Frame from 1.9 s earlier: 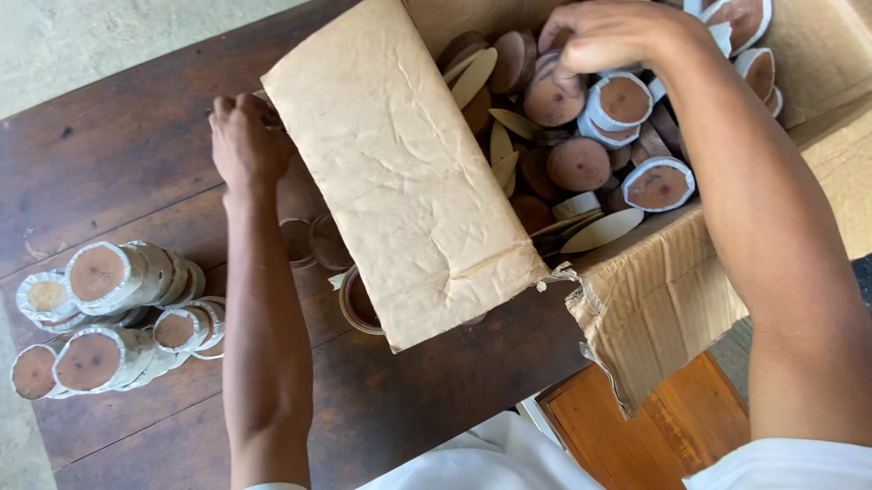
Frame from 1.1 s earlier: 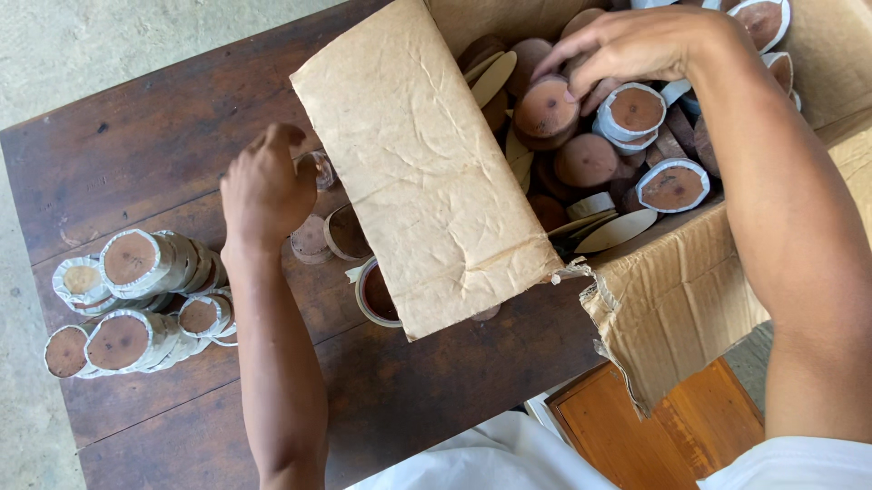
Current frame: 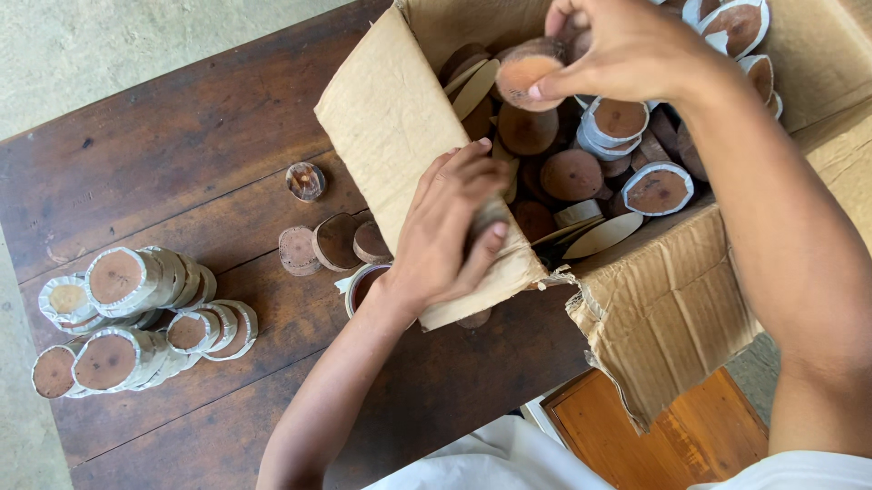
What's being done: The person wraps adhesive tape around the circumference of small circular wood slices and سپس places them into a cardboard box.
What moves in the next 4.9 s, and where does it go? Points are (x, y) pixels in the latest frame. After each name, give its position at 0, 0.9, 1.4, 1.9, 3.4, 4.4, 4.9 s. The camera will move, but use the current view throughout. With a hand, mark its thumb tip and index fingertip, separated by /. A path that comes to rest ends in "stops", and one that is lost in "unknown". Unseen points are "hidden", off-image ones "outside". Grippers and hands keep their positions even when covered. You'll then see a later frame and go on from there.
cardboard box flap: (420, 166) (399, 181) (399, 181) (399, 181) (389, 187) (402, 180) (402, 172)
round bare wood slice: (529, 78) (313, 236) hidden hidden hidden hidden hidden
small white-taped wood slice: (619, 118) (617, 110) (562, 86) (572, 111) stops
small bare wood slice: hidden hidden hidden hidden (536, 114) (506, 225) (482, 313)
white-taped wood slice: hidden hidden (582, 88) (633, 99) hidden (638, 103) (634, 101)
left hand: (494, 225)/(497, 186) (319, 225)/(333, 207) (315, 190)/(325, 198) (314, 187)/(321, 193) (291, 168)/(283, 131) (365, 190)/(313, 146) (503, 245)/(495, 186)
right hand: (534, 107)/(545, 48) (627, 171)/(592, 81) (587, 110)/(613, 13) (640, 147)/(673, 112) (553, 150)/(545, 85) (500, 336)/(454, 322) (672, 120)/(624, 78)

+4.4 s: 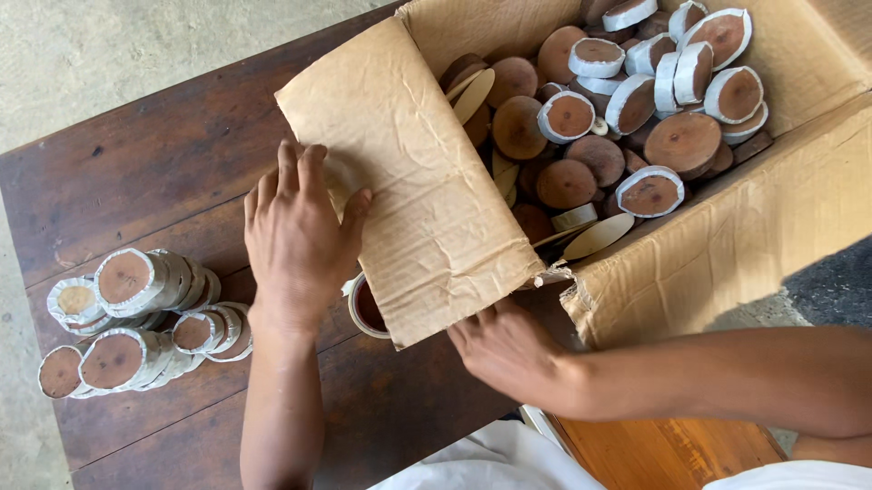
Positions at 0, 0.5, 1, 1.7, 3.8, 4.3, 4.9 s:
small bare wood slice: (506, 223) (485, 306) (485, 306) (485, 306) hidden hidden hidden
white-taped wood slice: (597, 56) (597, 56) (575, 50) hidden hidden hidden hidden
white-taped wood slice: (631, 103) (626, 104) (628, 75) (567, 42) stops
left hand: (370, 189)/(320, 147) (504, 239)/(496, 183) (502, 227)/(496, 177) stops
right hand: (502, 336)/(456, 323) (665, 123)/(618, 83) (630, 88)/(634, 59) (621, 105)/(639, 76) (634, 112)/(628, 94) unknown

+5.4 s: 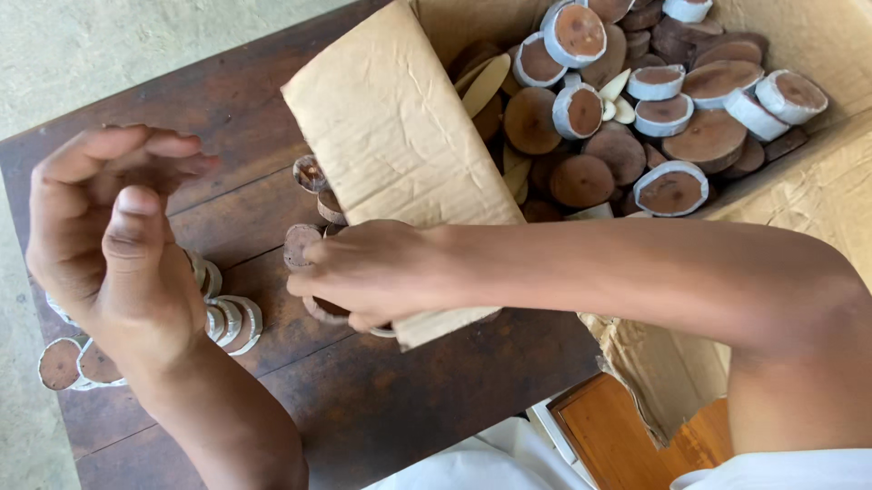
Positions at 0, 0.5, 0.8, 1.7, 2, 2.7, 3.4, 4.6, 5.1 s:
cardboard box flap: (402, 170) (402, 170) (402, 170) (417, 167) stops
large oval bare wood slice: (704, 137) (704, 137) (704, 137) (704, 137) (705, 142) (723, 61) (626, 67) stops
large white-taped wood slice: (722, 82) (722, 82) (722, 82) (722, 82) (722, 82) (722, 82) (722, 82) (744, 71) (736, 74)
thick white-taped wood slice: (792, 95) (792, 95) (792, 95) (692, 37) (647, 11) (647, 11) hidden hidden hidden
dark brown bare wood slice: (327, 299) (312, 242) (322, 249) (355, 272) stops
left hand: (139, 191)/(132, 139) (371, 235)/(358, 173) (449, 224)/(438, 147) (525, 241)/(518, 186) (524, 241)/(517, 184) stops
right hand: (360, 296)/(340, 291) (352, 293)/(320, 232) (534, 158)/(512, 97) unknown

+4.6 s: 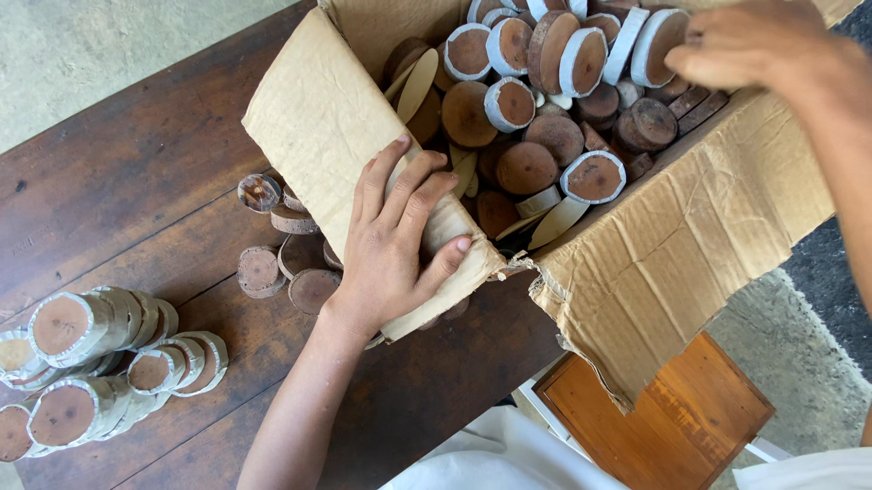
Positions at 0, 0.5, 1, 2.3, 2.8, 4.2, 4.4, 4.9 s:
large white-taped wood slice: (661, 48) (655, 50) (613, 41) stops
right hand: (672, 56)/(708, 56) (655, 93)/(698, 36) (673, 45)/(688, 29) (622, 101)/(635, 57) (629, 103)/(644, 88) (630, 98)/(673, 74) (642, 93)/(670, 79) (646, 96)/(650, 81)

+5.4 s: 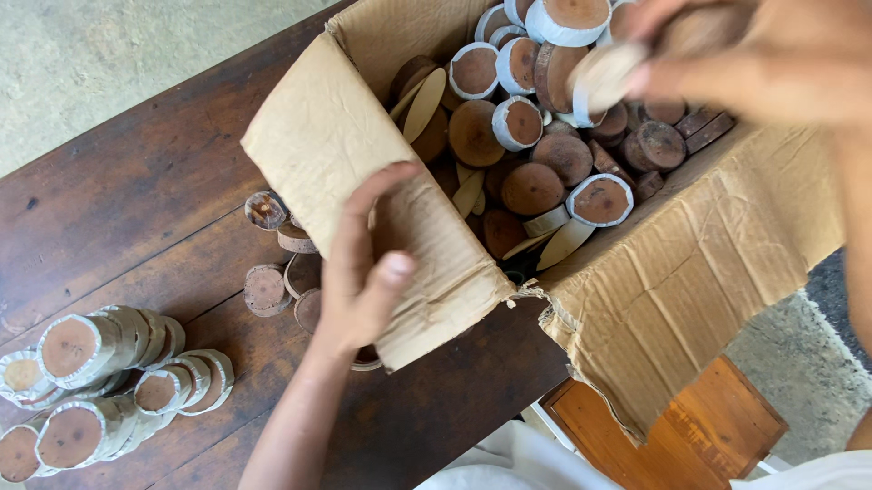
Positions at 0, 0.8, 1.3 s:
small bare wood slices: (558, 117) (216, 235) (271, 267)
left hand: (405, 254)/(404, 175) (250, 231)/(238, 185) (304, 298)/(268, 209)

